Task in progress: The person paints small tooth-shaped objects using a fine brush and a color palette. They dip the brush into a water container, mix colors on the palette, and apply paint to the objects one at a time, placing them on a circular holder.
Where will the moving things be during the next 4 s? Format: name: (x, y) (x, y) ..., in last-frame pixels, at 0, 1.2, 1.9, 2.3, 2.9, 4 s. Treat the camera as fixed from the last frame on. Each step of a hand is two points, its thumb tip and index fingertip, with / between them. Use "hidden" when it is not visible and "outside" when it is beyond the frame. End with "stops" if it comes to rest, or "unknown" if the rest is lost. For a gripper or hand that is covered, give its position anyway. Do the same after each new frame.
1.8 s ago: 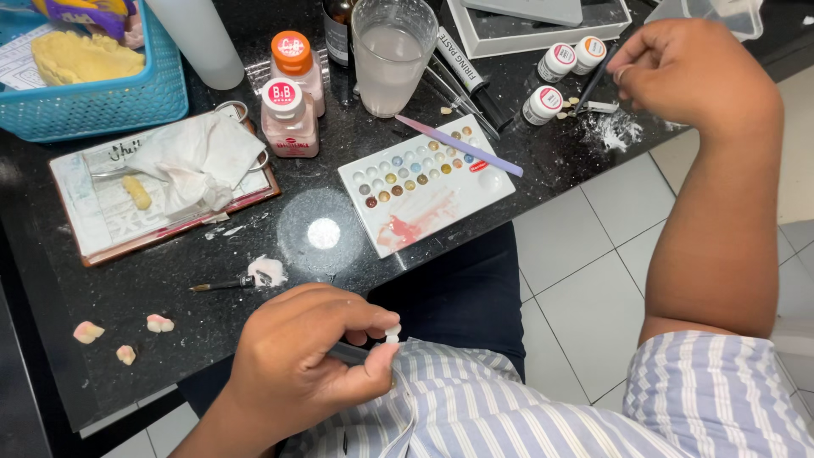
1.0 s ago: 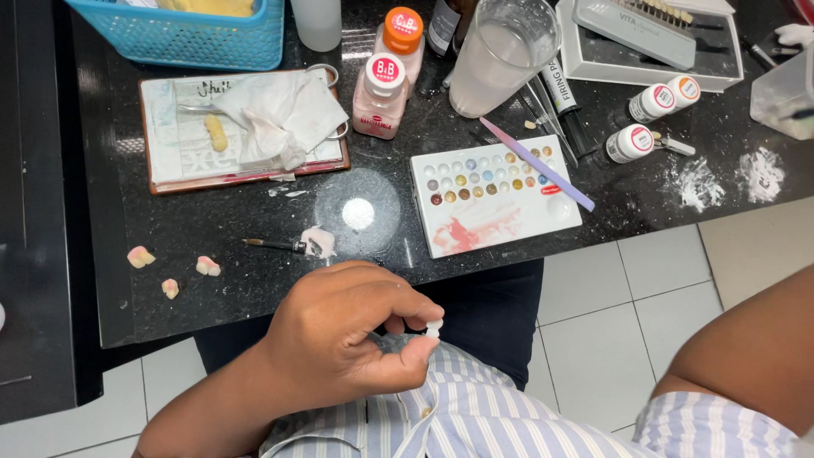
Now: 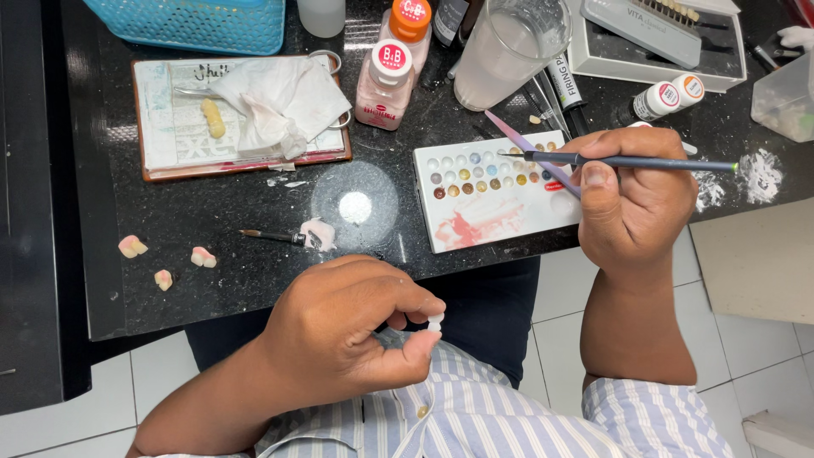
fine paintbrush with blue-gray handle: (623, 162) (590, 269) (577, 263) (581, 256) (527, 302) (524, 298)
small white tooth-shaped piece: (435, 322) (417, 270) stops
left hand: (431, 335)/(429, 308) (414, 287)/(413, 251) (413, 285)/(409, 246) stops
right hand: (596, 164)/(599, 151) (527, 245)/(538, 237) (512, 236)/(525, 228) (536, 243)/(547, 226) (487, 288)/(517, 265) (481, 290)/(507, 266)

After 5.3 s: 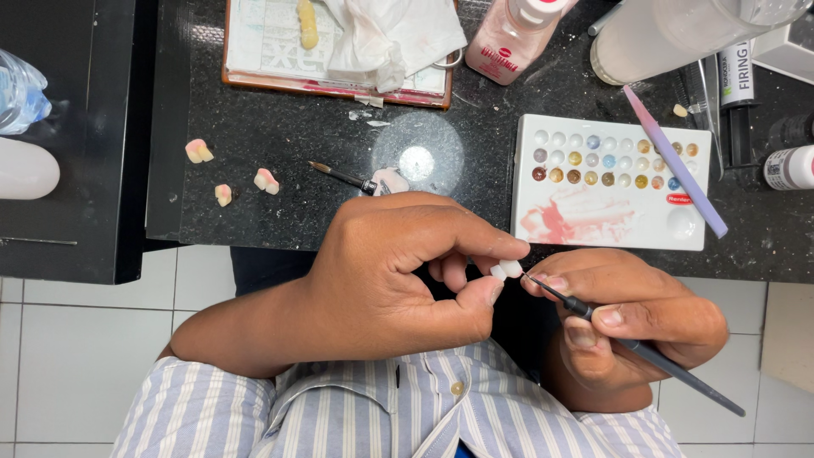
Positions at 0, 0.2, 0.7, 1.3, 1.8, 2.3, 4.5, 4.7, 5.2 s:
fine paintbrush with blue-gray handle: (636, 345) (636, 345) (631, 346) (697, 334) (682, 321) (653, 348) (627, 342) stops
right hand: (579, 322)/(618, 298) (577, 320)/(615, 299) (576, 322)/(617, 300) (612, 260)/(636, 275) (604, 249)/(630, 262) (603, 318)/(638, 294) (578, 315)/(604, 290) stops

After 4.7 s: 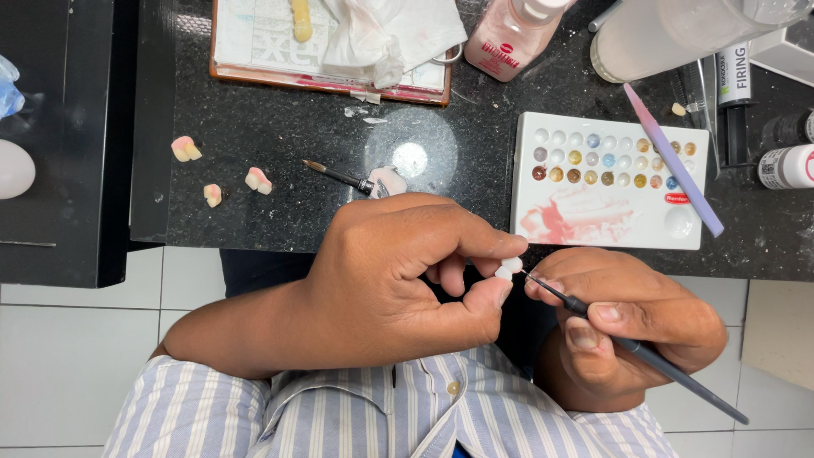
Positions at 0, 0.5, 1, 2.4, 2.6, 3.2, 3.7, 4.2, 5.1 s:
fine paintbrush with blue-gray handle: (635, 347) (634, 346) (631, 348) (633, 345) (632, 345) (706, 341) (697, 333) (679, 337) (637, 344)
right hand: (580, 319)/(606, 294) (579, 318)/(609, 293) (578, 317)/(606, 293) (580, 316)/(608, 293) (580, 317)/(608, 293) (634, 268)/(657, 265) (611, 261)/(636, 265) (629, 300)/(656, 275) (591, 324)/(609, 295)

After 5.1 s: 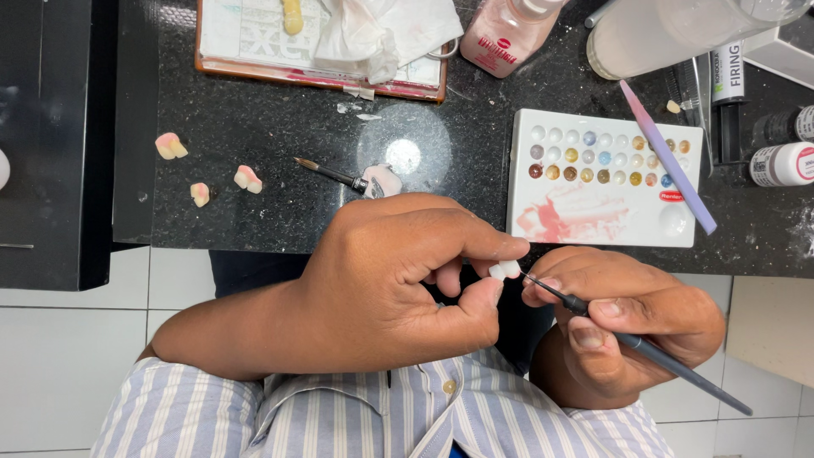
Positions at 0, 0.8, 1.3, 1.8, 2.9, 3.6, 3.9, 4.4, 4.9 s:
fine paintbrush with blue-gray handle: (637, 342) (634, 347) (630, 347) (625, 348) (627, 348) (699, 324) (690, 322) (643, 347) (637, 347)
right hand: (591, 323)/(609, 294) (585, 324)/(599, 298) (579, 328)/(599, 300) (572, 322)/(593, 297) (577, 324)/(597, 299) (621, 261)/(647, 271) (609, 256)/(631, 264) (593, 325)/(613, 300) (581, 322)/(605, 305)

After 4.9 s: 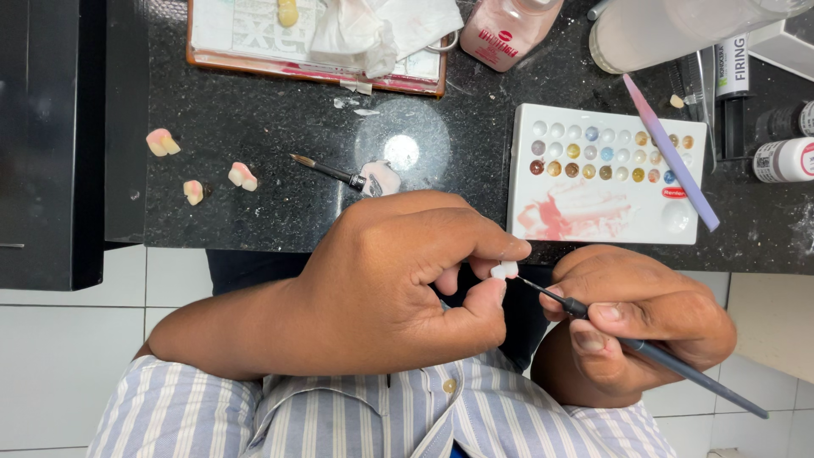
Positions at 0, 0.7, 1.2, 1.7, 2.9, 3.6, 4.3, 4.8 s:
fine paintbrush with blue-gray handle: (644, 347) (643, 345) (638, 349) (642, 348) (698, 339) (686, 339) (639, 350) (639, 351)
right hand: (586, 321)/(610, 304) (585, 319)/(605, 303) (580, 321)/(602, 306) (584, 320)/(603, 304) (623, 262)/(645, 267) (636, 300)/(653, 277) (582, 326)/(604, 306) (586, 328)/(603, 307)

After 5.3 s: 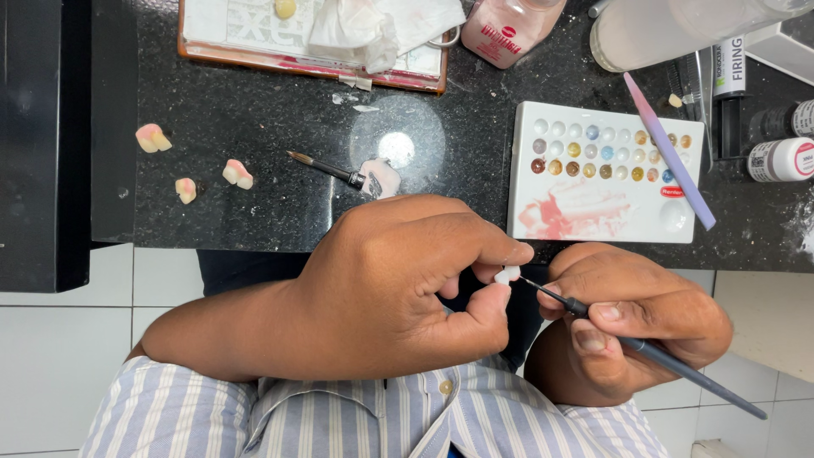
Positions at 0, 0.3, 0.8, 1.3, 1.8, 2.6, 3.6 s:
fine paintbrush with blue-gray handle: (642, 347) (643, 345) (659, 352) (669, 421) outside outside outside
small white tooth-shaped piece: (507, 275) (507, 275) (508, 276) (356, 363) (154, 377) (217, 297) (219, 291)
left hand: (501, 288)/(514, 253) (500, 286)/(516, 251) (501, 299)/(518, 260) (357, 398)/(341, 386) (159, 425)/(118, 411) (214, 348)/(196, 315) (308, 372)/(292, 364)
right hand: (587, 322)/(608, 299) (588, 320)/(609, 297) (617, 314)/(638, 300) (625, 369)/(643, 373) outside outside outside

